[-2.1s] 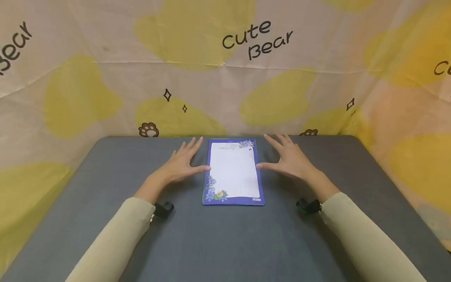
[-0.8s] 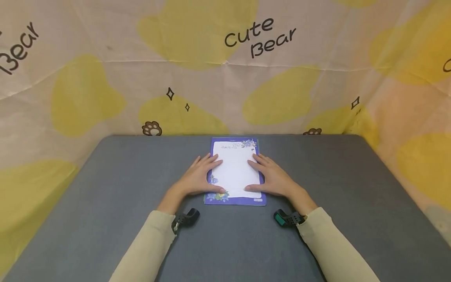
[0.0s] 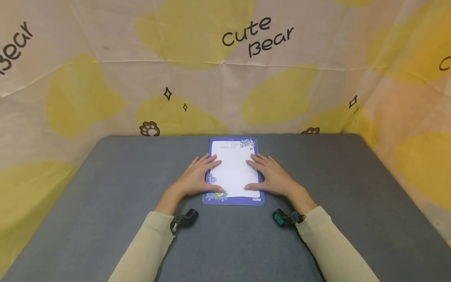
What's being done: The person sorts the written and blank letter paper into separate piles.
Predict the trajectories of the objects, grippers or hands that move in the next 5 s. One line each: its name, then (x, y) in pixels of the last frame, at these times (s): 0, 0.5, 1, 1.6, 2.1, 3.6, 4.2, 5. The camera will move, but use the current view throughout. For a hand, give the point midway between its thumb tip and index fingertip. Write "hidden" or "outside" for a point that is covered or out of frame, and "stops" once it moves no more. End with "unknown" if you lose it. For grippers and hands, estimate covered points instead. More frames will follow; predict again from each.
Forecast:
purple-bordered floral letter paper: (233, 170) (233, 169) (234, 165) (238, 167) (239, 162) (266, 160) (286, 163) (286, 169)
left hand: (220, 175) (219, 174) (218, 169) (223, 169) (211, 151) (242, 156) (262, 160) (267, 167)
right hand: (244, 174) (245, 173) (254, 155) (253, 155) (255, 153) (286, 154) (304, 157) (300, 164)

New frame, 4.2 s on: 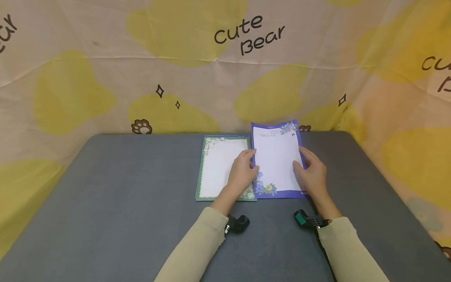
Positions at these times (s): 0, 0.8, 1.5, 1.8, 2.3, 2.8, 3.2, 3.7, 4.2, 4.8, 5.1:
green-bordered letter paper: (223, 167) (223, 167) (223, 167) (223, 167) (227, 167) (225, 168) (226, 166) (228, 165) (229, 162) (227, 159) (219, 155)
left hand: (254, 157) (260, 164) (234, 161) (211, 162) (213, 169) (215, 170) (214, 169) (216, 166) (200, 148) (205, 152) (195, 147)
right hand: (295, 154) (292, 161) (292, 161) (292, 160) (262, 161) (235, 175) (237, 170) (245, 152) (247, 150) (246, 151) (238, 151)

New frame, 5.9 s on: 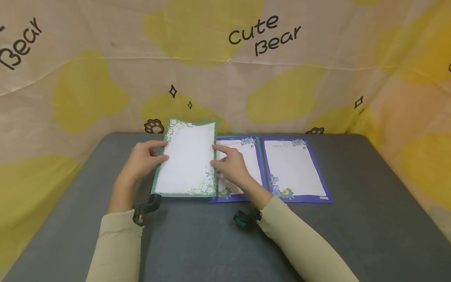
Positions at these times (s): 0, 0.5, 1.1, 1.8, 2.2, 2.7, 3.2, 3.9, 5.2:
green-bordered letter paper: (188, 158) (180, 163) (178, 167) stops
left hand: (165, 151) (158, 157) (157, 163) (166, 155) (190, 156) (216, 165) (226, 171) unknown
right hand: (209, 154) (199, 158) (197, 162) (214, 162) (238, 166) (240, 169) (240, 173) (242, 169) (255, 150)

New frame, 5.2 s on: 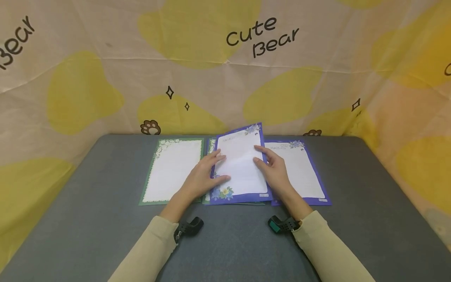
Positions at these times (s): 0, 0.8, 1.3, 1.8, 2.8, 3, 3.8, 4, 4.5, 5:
purple-bordered floral letter paper: (240, 164) (247, 157) (264, 154) (285, 154) (293, 169) (292, 170) (291, 171) (291, 169) stops
green-bordered letter paper: (211, 146) (211, 146) (211, 146) (211, 146) (211, 146) (211, 146) (211, 146) (238, 172) stops
left hand: (224, 166) (223, 156) (238, 153) (260, 154) (268, 168) (269, 168) (233, 167) (230, 171) stops
right hand: (252, 152) (262, 147) (286, 145) (307, 143) (311, 162) (311, 162) (311, 162) (312, 163) (260, 164) (245, 175)

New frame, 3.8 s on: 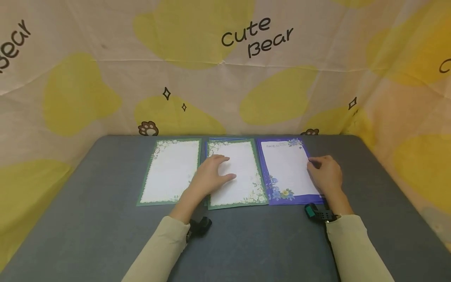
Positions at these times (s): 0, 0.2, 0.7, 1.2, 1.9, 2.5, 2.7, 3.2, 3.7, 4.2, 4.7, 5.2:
green-bordered letter paper: (235, 172) (234, 172) (235, 172) (235, 172) (234, 169) (238, 170) (237, 170) (233, 166) (206, 163) (175, 163) (169, 169) (170, 171)
left hand: (230, 167) (227, 171) (227, 174) (226, 174) (224, 167) (213, 152) (212, 153) (210, 155) (184, 155) (154, 153) (150, 162) (150, 163)
right hand: (308, 161) (309, 162) (257, 164) (242, 175) (254, 156) (254, 156) (254, 155) (251, 156) (225, 154) (198, 156) (190, 163) (191, 162)

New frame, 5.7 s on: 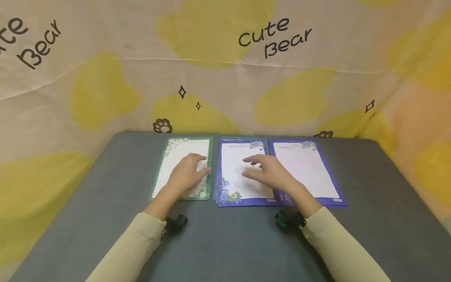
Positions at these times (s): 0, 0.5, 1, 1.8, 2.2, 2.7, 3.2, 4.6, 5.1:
purple-bordered floral letter paper: (245, 172) (245, 172) (247, 173) (246, 169) (249, 168) (258, 160) (258, 157) (309, 164) (306, 169)
left hand: (206, 164) (236, 170) (238, 173) (236, 169) (236, 168) (231, 156) (234, 155) (284, 161) (281, 166)
right hand: (240, 168) (252, 172) (253, 174) (263, 154) (263, 155) (273, 147) (276, 151) (326, 154) (322, 162)

